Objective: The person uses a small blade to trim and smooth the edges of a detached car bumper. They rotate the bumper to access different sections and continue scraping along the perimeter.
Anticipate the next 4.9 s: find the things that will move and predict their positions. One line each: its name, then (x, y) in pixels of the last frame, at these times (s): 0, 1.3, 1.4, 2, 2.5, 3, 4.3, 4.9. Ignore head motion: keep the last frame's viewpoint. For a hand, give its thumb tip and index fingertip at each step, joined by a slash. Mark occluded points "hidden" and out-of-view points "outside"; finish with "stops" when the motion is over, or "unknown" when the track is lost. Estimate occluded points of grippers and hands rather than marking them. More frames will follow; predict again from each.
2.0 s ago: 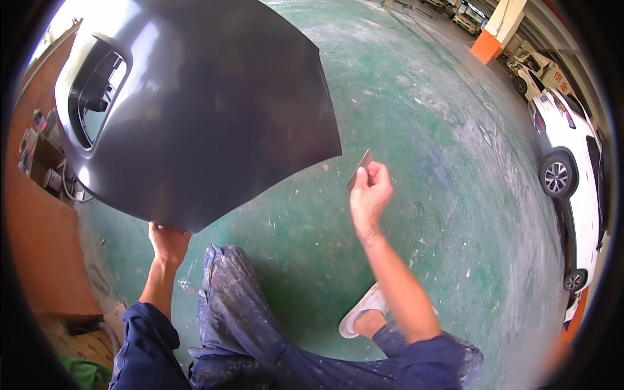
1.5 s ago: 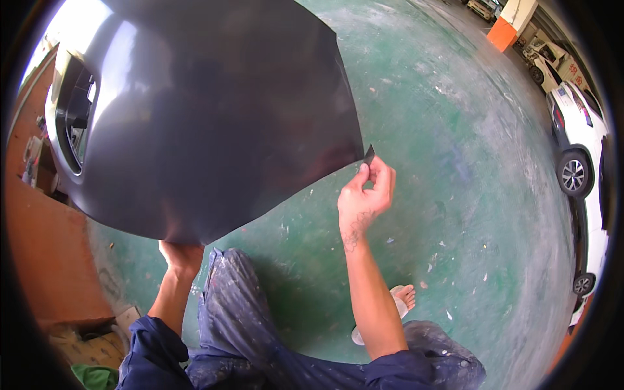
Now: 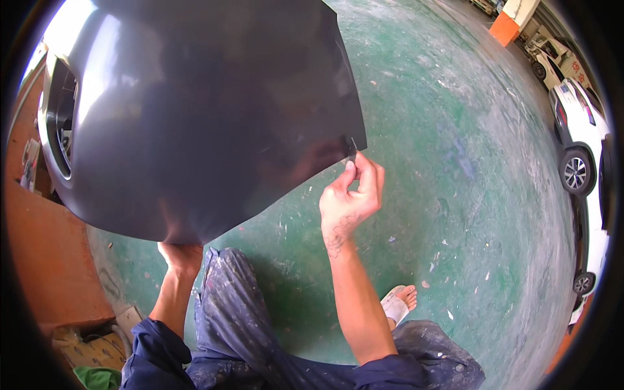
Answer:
small flat metal blade: (354, 153) (338, 159) (334, 161) (361, 149) (311, 177) (372, 154) (380, 140) (333, 161)
right hand: (353, 168)/(355, 153) (341, 173)/(341, 156) (338, 175)/(337, 160) (361, 164)/(363, 150) (319, 187)/(317, 174) (367, 166)/(373, 155) (378, 156)/(384, 141) (342, 173)/(342, 159)

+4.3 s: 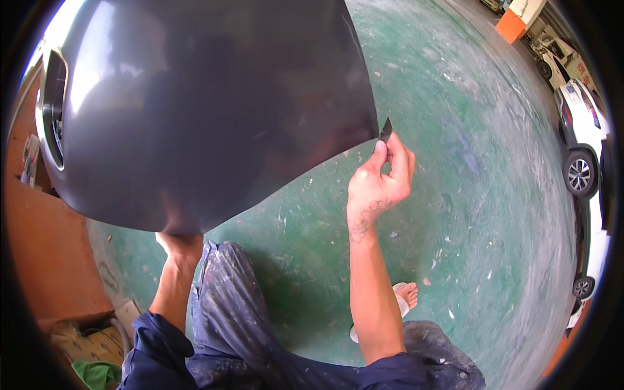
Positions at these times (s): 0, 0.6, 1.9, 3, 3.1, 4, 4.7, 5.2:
small flat metal blade: (385, 133) (335, 153) (309, 165) (386, 149) (387, 147) (300, 177) (256, 212) (321, 195)
right hand: (383, 149)/(390, 133) (345, 167)/(345, 151) (320, 178)/(317, 163) (382, 161)/(388, 155) (384, 158)/(390, 152) (311, 187)/(308, 179) (274, 219)/(266, 211) (326, 196)/(327, 193)

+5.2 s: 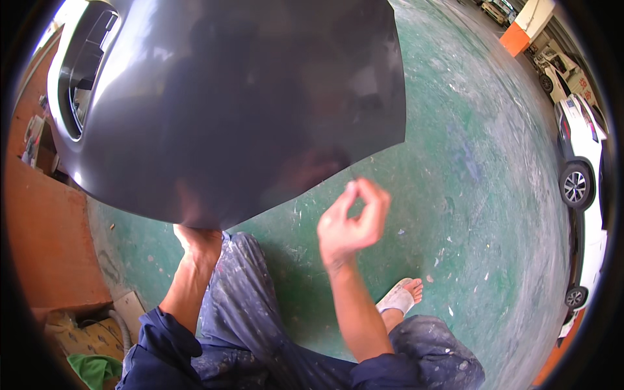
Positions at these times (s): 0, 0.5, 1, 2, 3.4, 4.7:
small flat metal blade: (353, 183) (287, 201) (344, 186) (424, 212) outside outside
left hand: (180, 194)/(194, 185) (180, 195)/(193, 186) (186, 185)/(203, 176) (222, 288)/(194, 280) outside outside
right hand: (357, 184)/(359, 181) (290, 210)/(285, 200) (341, 188)/(347, 187) (431, 219)/(431, 212) outside outside

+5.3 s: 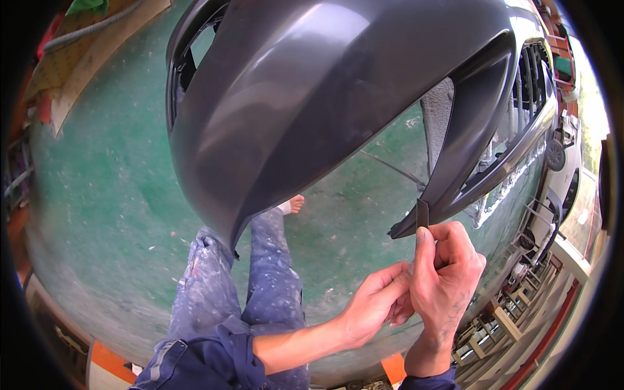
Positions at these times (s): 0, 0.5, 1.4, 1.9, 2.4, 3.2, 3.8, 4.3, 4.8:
small flat metal blade: (422, 220) (441, 187) (443, 185) (440, 192) (438, 190) (435, 185) (429, 194) (428, 202) (423, 211)
left hand: (406, 269)/(424, 275) (422, 250)/(440, 256) (431, 249)/(442, 262) (429, 256)/(440, 267) (427, 255)/(443, 261) (425, 247)/(443, 250) (422, 258)/(432, 267) (417, 262)/(425, 272) (411, 268)/(418, 279)
right hand: (424, 231)/(428, 244) (445, 199)/(448, 215) (447, 199)/(456, 217) (444, 205)/(453, 225) (443, 202)/(451, 223) (439, 198)/(447, 216) (431, 211)/(440, 227) (429, 217)/(436, 231) (422, 228)/(428, 242)

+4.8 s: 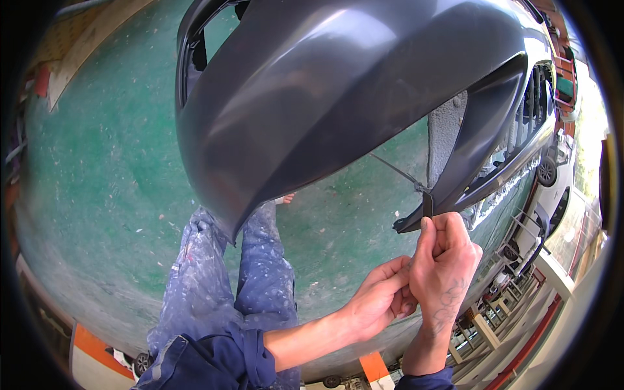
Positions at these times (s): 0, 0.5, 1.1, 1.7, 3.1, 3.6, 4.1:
small flat metal blade: (428, 208) (426, 215) (424, 210) (412, 221) (412, 224) (407, 230) (359, 256)
left hand: (411, 263)/(417, 273) (406, 267)/(410, 277) (404, 263)/(410, 272) (395, 273)/(399, 283) (394, 274)/(398, 283) (386, 279)/(389, 287) (352, 296)/(358, 303)
right hand: (426, 224)/(432, 237) (425, 227)/(427, 242) (426, 221)/(426, 238) (414, 235)/(415, 246) (412, 237)/(414, 249) (407, 243)/(406, 256) (361, 267)/(364, 272)

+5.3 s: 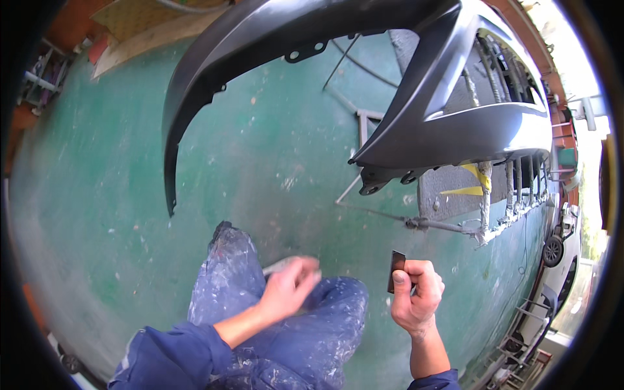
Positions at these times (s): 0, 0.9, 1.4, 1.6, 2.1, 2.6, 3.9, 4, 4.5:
small flat metal blade: (396, 270) (395, 252) (383, 254) (392, 249) (386, 250) (390, 263) (436, 351) (437, 349) (510, 251)
left hand: (316, 275)/(314, 267) (362, 148)/(373, 138) (367, 172)/(377, 153) (361, 180)/(373, 149) (377, 165)/(374, 161) (375, 174)/(375, 166) (453, 142)/(482, 96) (460, 139)/(489, 95) (503, 136)/(524, 101)
right hand: (394, 270)/(400, 272) (393, 250)/(398, 252) (377, 250)/(386, 252) (385, 248)/(394, 249) (382, 250)/(391, 251) (390, 264)/(395, 264) (437, 348)/(434, 349) (438, 346)/(435, 347) (509, 255)/(510, 251)

